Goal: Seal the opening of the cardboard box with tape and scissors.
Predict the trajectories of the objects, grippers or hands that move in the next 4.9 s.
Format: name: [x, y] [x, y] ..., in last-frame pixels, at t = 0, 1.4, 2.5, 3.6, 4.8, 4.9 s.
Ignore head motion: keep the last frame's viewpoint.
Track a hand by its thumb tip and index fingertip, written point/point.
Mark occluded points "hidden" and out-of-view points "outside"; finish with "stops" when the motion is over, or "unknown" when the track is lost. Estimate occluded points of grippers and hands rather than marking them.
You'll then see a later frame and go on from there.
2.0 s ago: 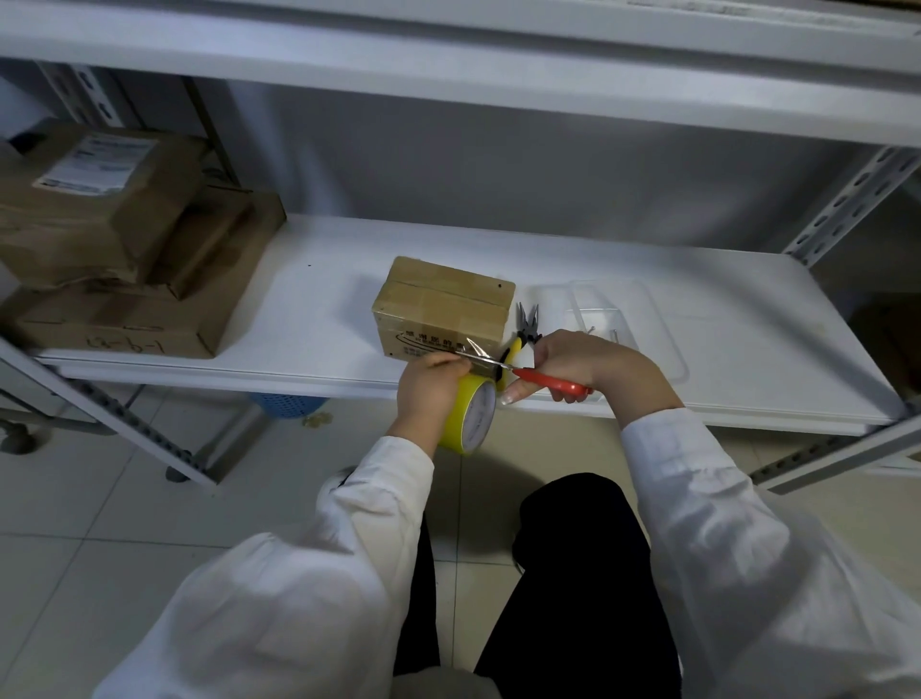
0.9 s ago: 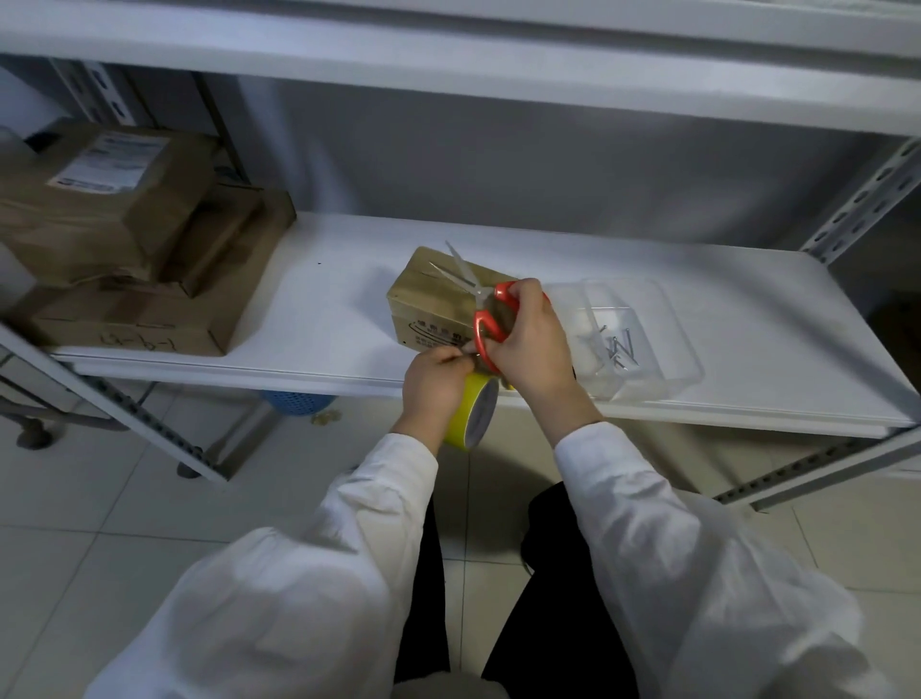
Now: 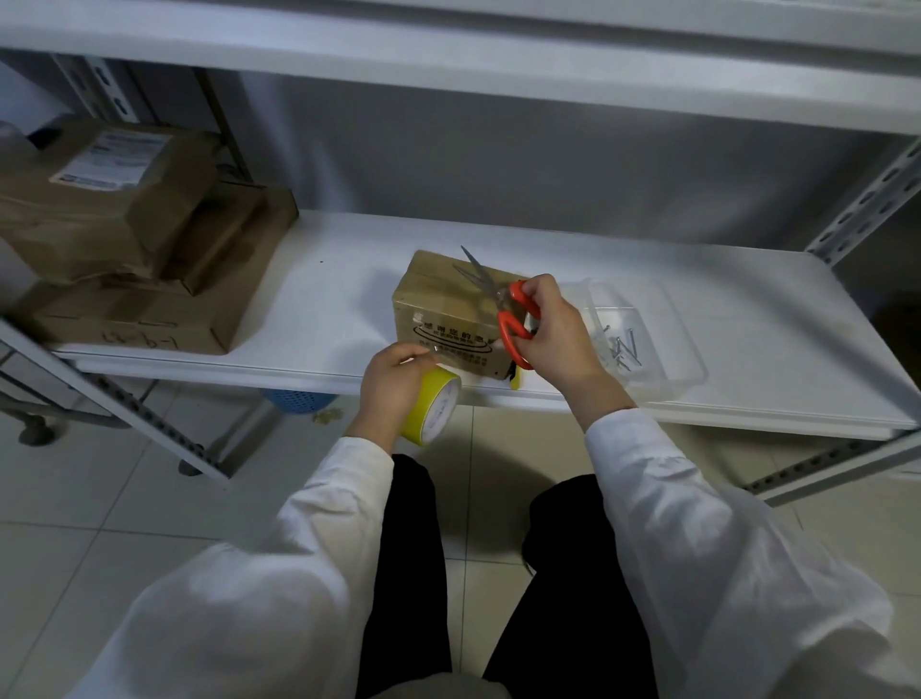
small printed cardboard box: [458, 313] [453, 304] [436, 331] stops
yellow tape roll: [432, 405] [431, 402] [402, 413] [408, 410] stops
red-handled scissors: [504, 304] [544, 292] [424, 323] [399, 301] stops
left hand: [436, 351]/[435, 351] [427, 348]/[432, 351] [404, 354]/[407, 362] [386, 354]/[396, 363] [401, 352]/[405, 371] [399, 350]/[402, 373]
right hand: [497, 335]/[521, 296] [512, 306]/[535, 305] [395, 358]/[421, 329] [394, 331]/[409, 299] [403, 318]/[425, 294] [399, 316]/[421, 294]

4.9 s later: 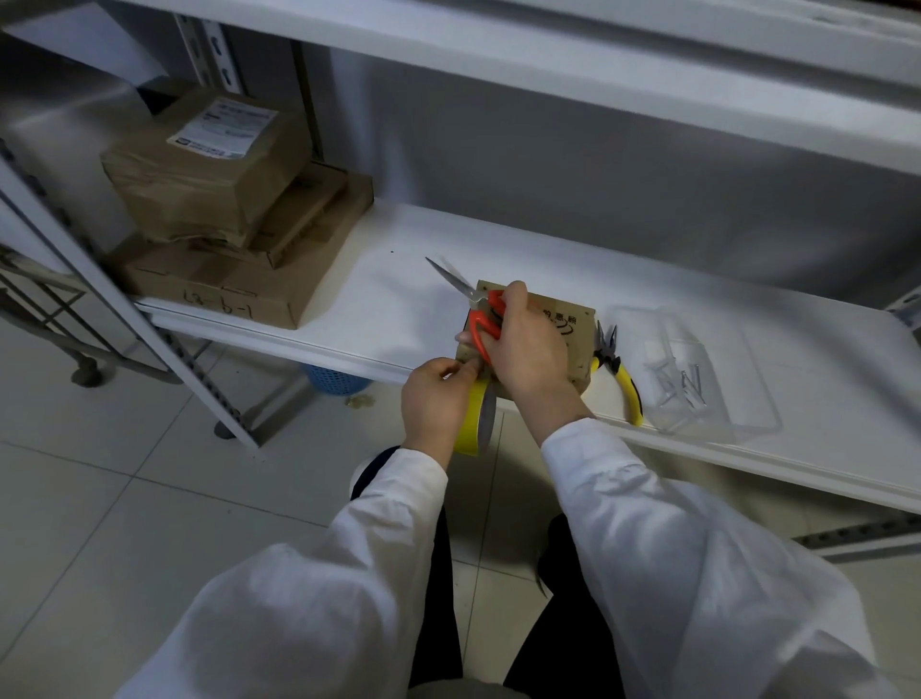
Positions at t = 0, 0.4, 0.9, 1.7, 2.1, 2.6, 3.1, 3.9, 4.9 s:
yellow tape roll: [476, 418] [476, 414] [467, 419] [465, 419] [462, 415] [456, 430] [467, 429] [458, 432] [460, 433]
red-handled scissors: [481, 304] [508, 310] [506, 309] [472, 313] [468, 318] [466, 320] [515, 289] [540, 404] [525, 388]
left hand: [472, 352]/[473, 376] [476, 351]/[471, 369] [480, 371]/[468, 376] [474, 369]/[467, 374] [495, 384]/[475, 374] [479, 385]/[469, 386] [488, 380]/[476, 387] [464, 375]/[468, 385] [466, 372]/[469, 383]
right hand: [479, 319]/[503, 301] [503, 334]/[528, 308] [495, 336]/[526, 309] [470, 339]/[493, 311] [471, 337]/[491, 311] [471, 336]/[490, 307] [486, 308]/[531, 295] [501, 419]/[520, 394] [488, 409]/[531, 395]

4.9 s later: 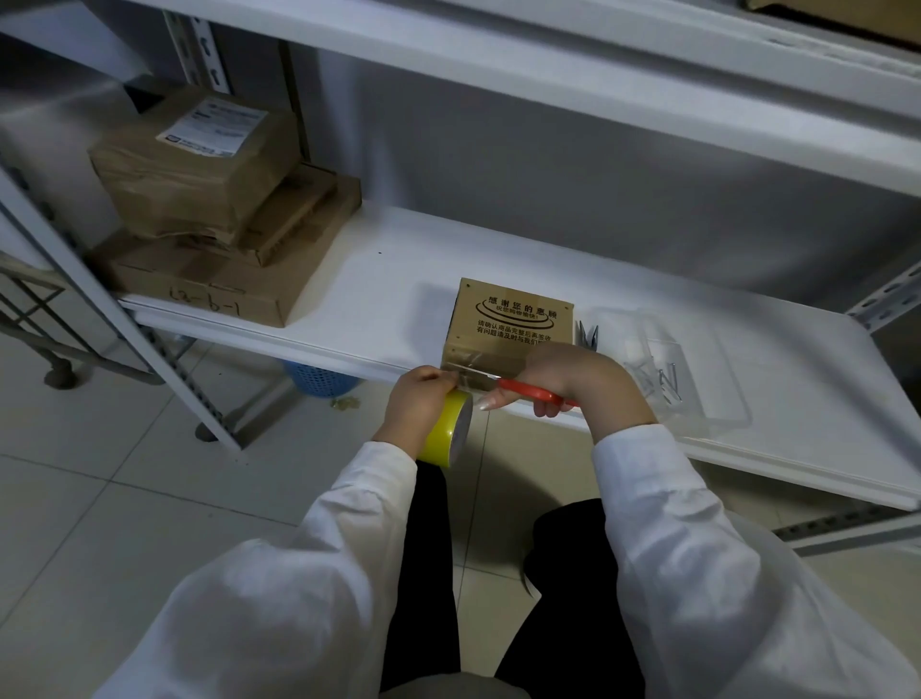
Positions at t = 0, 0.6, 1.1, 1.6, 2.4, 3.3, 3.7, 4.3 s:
yellow tape roll: [448, 428] [449, 426] [439, 435] [439, 439] [441, 436] [492, 427] [514, 435] [557, 440]
red-handled scissors: [511, 383] [512, 391] [525, 355] [466, 321] [477, 313] [557, 335] [579, 344] [621, 318]
left hand: [454, 369]/[456, 379] [455, 370]/[455, 378] [446, 381]/[446, 386] [459, 393]/[464, 393] [459, 383]/[458, 389] [517, 384]/[515, 375] [545, 391]/[539, 382] [586, 380]/[571, 391]
right hand: [475, 403]/[516, 390] [480, 411]/[525, 400] [489, 388]/[528, 356] [456, 353]/[491, 325] [468, 329]/[499, 307] [524, 363]/[553, 346] [539, 375]/[577, 353] [589, 339]/[625, 327]

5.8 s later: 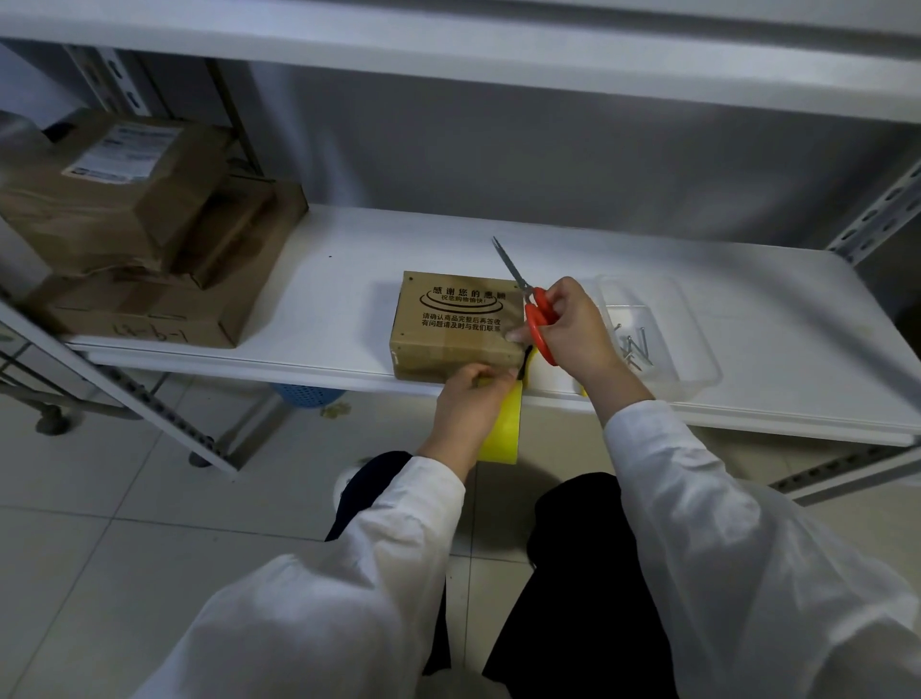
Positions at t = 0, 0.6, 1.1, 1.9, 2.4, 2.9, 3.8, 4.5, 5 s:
yellow tape roll: [501, 424] [500, 422] [497, 423] [492, 419] [493, 418] [497, 441] stops
red-handled scissors: [530, 300] [519, 290] [502, 303] [518, 301] [498, 324] [501, 326] [577, 380] [550, 386] [548, 382]
left hand: [514, 364]/[504, 372] [511, 364]/[503, 373] [507, 364]/[499, 369] [517, 383]/[497, 371] [523, 376]/[499, 372] [497, 372]/[488, 382] stops
right hand: [503, 335]/[544, 311] [489, 308]/[533, 301] [485, 327]/[525, 302] [489, 328]/[528, 309] [489, 348]/[514, 320] [482, 351]/[514, 319] [540, 399]/[591, 390] [514, 404]/[576, 415] [519, 403]/[569, 404]

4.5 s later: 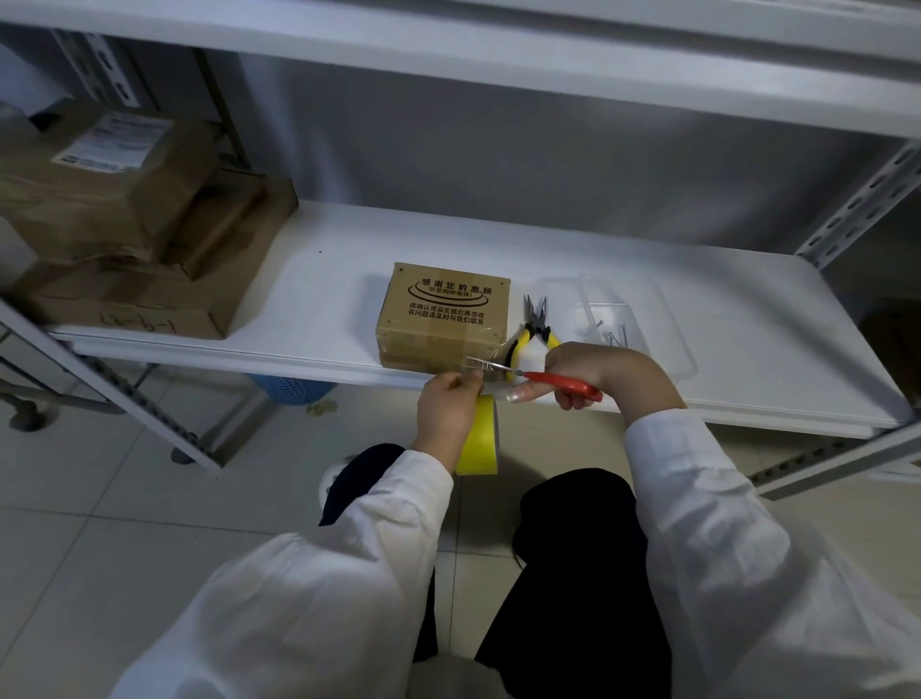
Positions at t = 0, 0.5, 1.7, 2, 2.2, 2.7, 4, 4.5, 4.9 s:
yellow tape roll: [478, 435] [479, 431] [463, 447] [465, 450] [464, 448] [463, 447] [471, 434] [481, 434] [477, 442]
red-handled scissors: [535, 376] [532, 371] [487, 320] [498, 322] [502, 320] [551, 292] [524, 339] [542, 326] [542, 326]
left hand: [476, 369]/[482, 384] [478, 364]/[478, 378] [468, 387]/[471, 401] [471, 387]/[470, 400] [470, 386]/[470, 400] [465, 382]/[467, 399] [476, 380]/[476, 380] [469, 362]/[485, 370] [465, 357]/[485, 371]
right hand: [501, 393]/[560, 404] [506, 392]/[553, 393] [482, 349]/[496, 309] [493, 353]/[504, 312] [488, 352]/[509, 311] [524, 296]/[548, 310] [532, 306]/[535, 312] [480, 352]/[476, 343] [478, 365]/[472, 355]

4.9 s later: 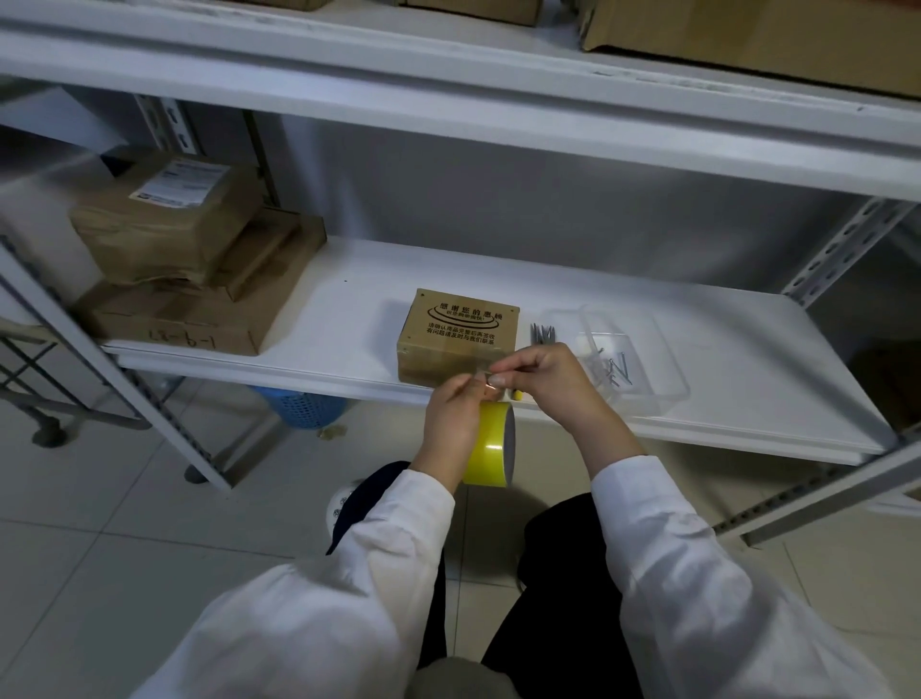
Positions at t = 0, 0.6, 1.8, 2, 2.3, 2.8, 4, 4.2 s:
yellow tape roll: [491, 444] [455, 422] [355, 304] [356, 320] [365, 332] stops
left hand: [479, 371]/[497, 382] [482, 388]/[469, 387] [383, 318]/[375, 312] [380, 330]/[381, 340] [381, 349]/[385, 344] [407, 341]/[406, 324] [405, 298]/[421, 302] [391, 290]/[421, 309]
right hand: [491, 379]/[486, 368] [475, 365]/[479, 365] [494, 322]/[524, 317] [503, 331]/[522, 329] [508, 336]/[517, 337] [507, 342]/[513, 343] [537, 298]/[529, 308] [530, 300]/[514, 302]

